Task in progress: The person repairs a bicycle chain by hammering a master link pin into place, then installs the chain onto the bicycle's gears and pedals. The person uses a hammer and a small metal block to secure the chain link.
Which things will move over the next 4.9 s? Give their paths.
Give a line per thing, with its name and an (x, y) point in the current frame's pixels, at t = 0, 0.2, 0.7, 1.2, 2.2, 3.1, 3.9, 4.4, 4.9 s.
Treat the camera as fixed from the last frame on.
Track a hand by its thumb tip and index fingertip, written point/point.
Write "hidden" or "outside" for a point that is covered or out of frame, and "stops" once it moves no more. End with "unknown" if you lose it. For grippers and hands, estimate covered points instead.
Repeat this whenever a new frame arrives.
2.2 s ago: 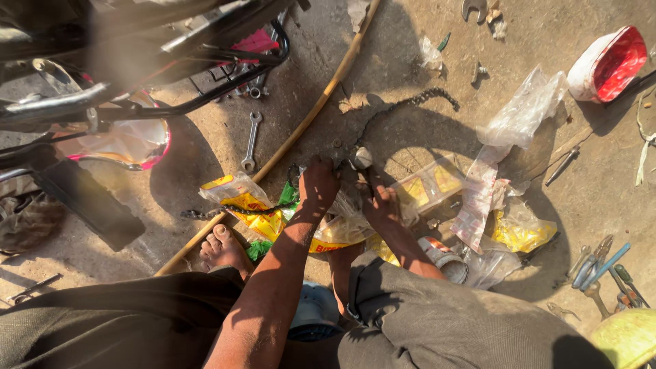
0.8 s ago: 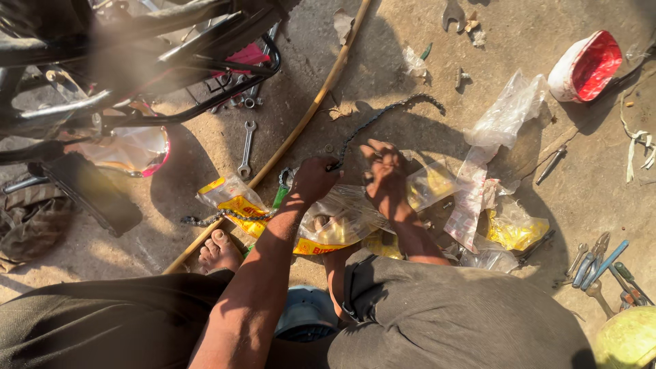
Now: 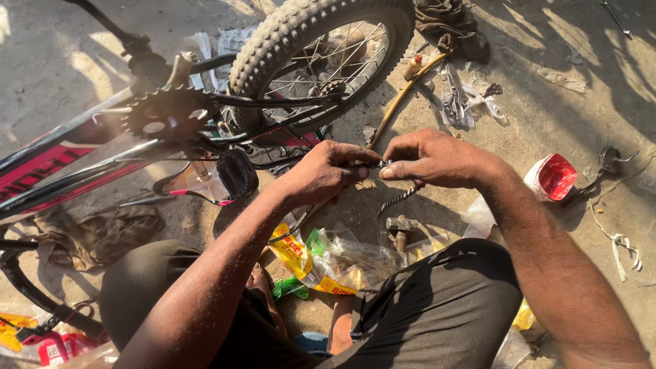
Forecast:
black bicycle chain: (382, 164) (378, 158) (370, 150) (370, 152) (402, 123) (458, 154) (443, 155) (446, 156) (450, 158)
left hand: (365, 174)/(376, 163) (365, 163)/(374, 154) (365, 159)/(373, 149) (365, 165)/(366, 155) (343, 159)/(350, 157) (331, 181)/(333, 174) (314, 173)/(306, 166) (310, 166)/(309, 156) (315, 163)/(312, 153)
right hand: (387, 175)/(386, 172) (378, 170)/(376, 158) (378, 156)/(377, 140) (377, 158)/(373, 143) (454, 99)/(461, 90) (623, 134)/(600, 130) (623, 139)/(618, 132) (624, 147)/(615, 133) (620, 136)/(609, 126)

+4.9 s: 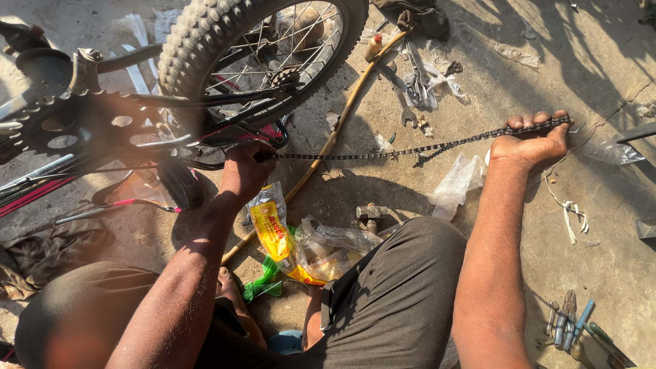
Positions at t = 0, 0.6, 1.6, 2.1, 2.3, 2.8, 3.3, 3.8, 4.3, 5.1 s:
black bicycle chain: (415, 151) (425, 152) (153, 84) (154, 83) (155, 91) (183, 96) (193, 95) (187, 95) (193, 92) (194, 89)
left hand: (276, 162)/(273, 151) (292, 184)/(289, 177) (79, 120)/(56, 104) (66, 123)/(42, 106) (60, 127)/(39, 112) (53, 141)/(26, 113) (47, 137)/(26, 118) (49, 142)/(30, 119) (49, 138)/(30, 116) (235, 158)/(235, 144)
right hand: (569, 124)/(559, 115) (541, 73)/(528, 76) (241, 76)/(238, 56) (245, 73)/(244, 58) (250, 77)/(247, 66) (316, 86)/(304, 72) (310, 76)/(311, 73) (307, 77)/(307, 72) (316, 72)/(316, 68) (283, 103)/(281, 104)

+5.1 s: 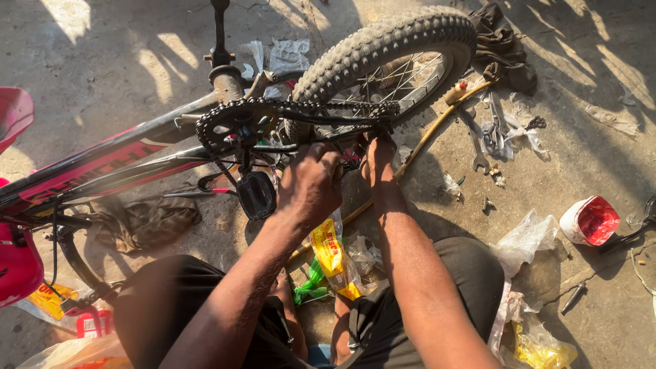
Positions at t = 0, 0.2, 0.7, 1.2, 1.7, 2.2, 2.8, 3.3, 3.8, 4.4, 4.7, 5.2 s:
black bicycle chain: (302, 105) (305, 104) (302, 108) (305, 109) (301, 121) (300, 120) (311, 113) (302, 121) (317, 118) (346, 170) (373, 206) (399, 229)
left hand: (331, 172)/(334, 160) (336, 168)/(340, 155) (348, 146)/(346, 131) (347, 145)/(342, 137) (349, 140)/(341, 144) (343, 135)/(341, 135) (343, 133)/(334, 130) (359, 166)/(354, 158) (260, 153)/(241, 129) (191, 215)/(187, 202) (244, 229)/(248, 202) (385, 230)/(381, 234)
right hand: (370, 128)/(368, 128) (368, 131)/(366, 130) (353, 137)/(353, 139) (349, 138)/(345, 138) (349, 144)/(346, 139) (418, 123)/(410, 123) (413, 105)/(409, 91) (397, 127)/(386, 112) (441, 96)/(439, 82) (479, 129)/(477, 112) (457, 183)/(450, 167) (413, 237)/(406, 226)

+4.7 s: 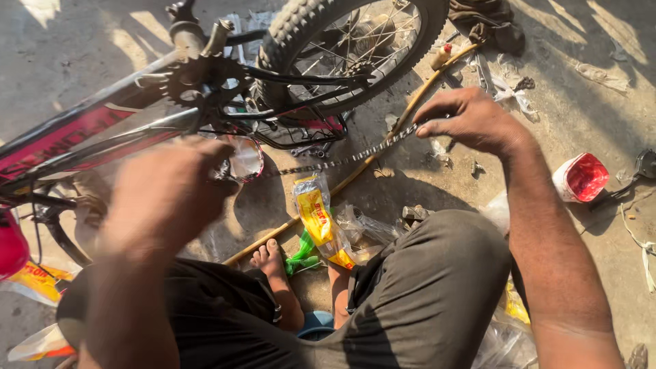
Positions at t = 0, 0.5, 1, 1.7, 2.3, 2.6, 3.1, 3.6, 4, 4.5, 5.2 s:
black bicycle chain: (338, 163) (376, 189) (385, 181) (381, 169) (375, 200) (368, 193) stops
hammer with wooden handle: (415, 215) (415, 215) (415, 215) (415, 215) (415, 215) (415, 215) (415, 225) (390, 212) (399, 195) (387, 183) (415, 206)
left hand: (217, 191)/(219, 166) (362, 191)/(361, 196) (373, 188)/(374, 181) (371, 171)/(373, 171) (367, 204)/(360, 204) (361, 194)/(355, 196) (361, 192)/(352, 202) stops
right hand: (420, 135)/(415, 121) (389, 195)/(383, 186) (397, 189)/(394, 176) (402, 187)/(404, 185) (406, 199)/(409, 194) (441, 196)/(445, 190) (428, 238)/(406, 237) (384, 233)/(393, 231) (391, 212)/(404, 208) (386, 205)/(397, 195) (421, 217)/(425, 209)

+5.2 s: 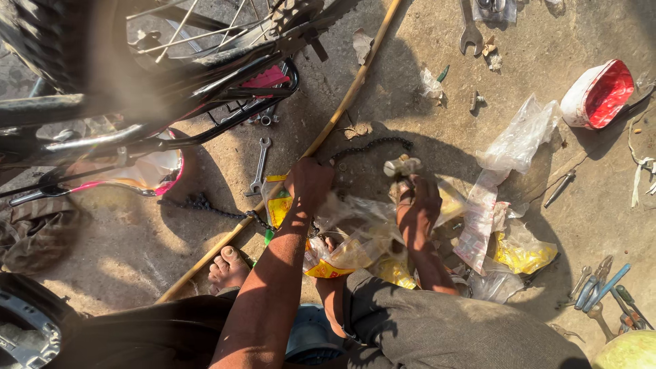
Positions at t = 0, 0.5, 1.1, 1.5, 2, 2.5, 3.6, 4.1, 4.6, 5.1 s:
hammer with wooden handle: (404, 178) (420, 178) (420, 178) (420, 178) (420, 178) (412, 184) (374, 169) (367, 170) (364, 176) (374, 177)
left hand: (333, 161)/(319, 171) (330, 163)/(317, 170) (334, 163)/(318, 175) (334, 164)/(318, 175) (335, 164)/(320, 175) (335, 163)/(319, 170) (336, 171)/(321, 178) (337, 171)/(321, 177) (332, 175)/(321, 177) (326, 168)/(319, 170)
right hand: (409, 184)/(414, 174) (356, 177)/(352, 166) (358, 161)/(348, 149) (359, 161)/(349, 150) (365, 154)/(363, 131) (405, 197)/(411, 192) (369, 186)/(375, 174) (362, 185)/(368, 181) (357, 188)/(366, 182) (365, 192)/(369, 182)

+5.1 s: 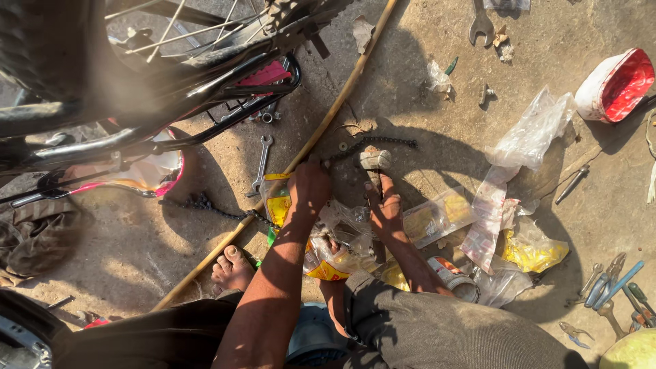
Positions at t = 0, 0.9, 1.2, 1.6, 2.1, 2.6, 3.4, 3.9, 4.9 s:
black bicycle chain: (331, 159) (335, 153) (335, 154) (370, 150) (374, 261) (360, 163) (404, 121) (438, 125) (540, 264)
hammer with wooden handle: (375, 171) (365, 166) (374, 182) (383, 185) (397, 190) stops
left hand: (327, 162)/(319, 163) (330, 159)/(321, 158) (330, 158)/(319, 157) (383, 162)/(380, 152) (230, 358)/(244, 305) (228, 236)/(231, 207) (260, 167)/(277, 147) (283, 192)/(292, 157) (317, 293)/(321, 272)
right hand: (366, 186)/(370, 176) (367, 182)/(372, 170) (372, 191)/(382, 187) (393, 159)/(376, 143) (489, 248)/(460, 187) (543, 79)/(538, 57) outside/(629, 27) outside outside

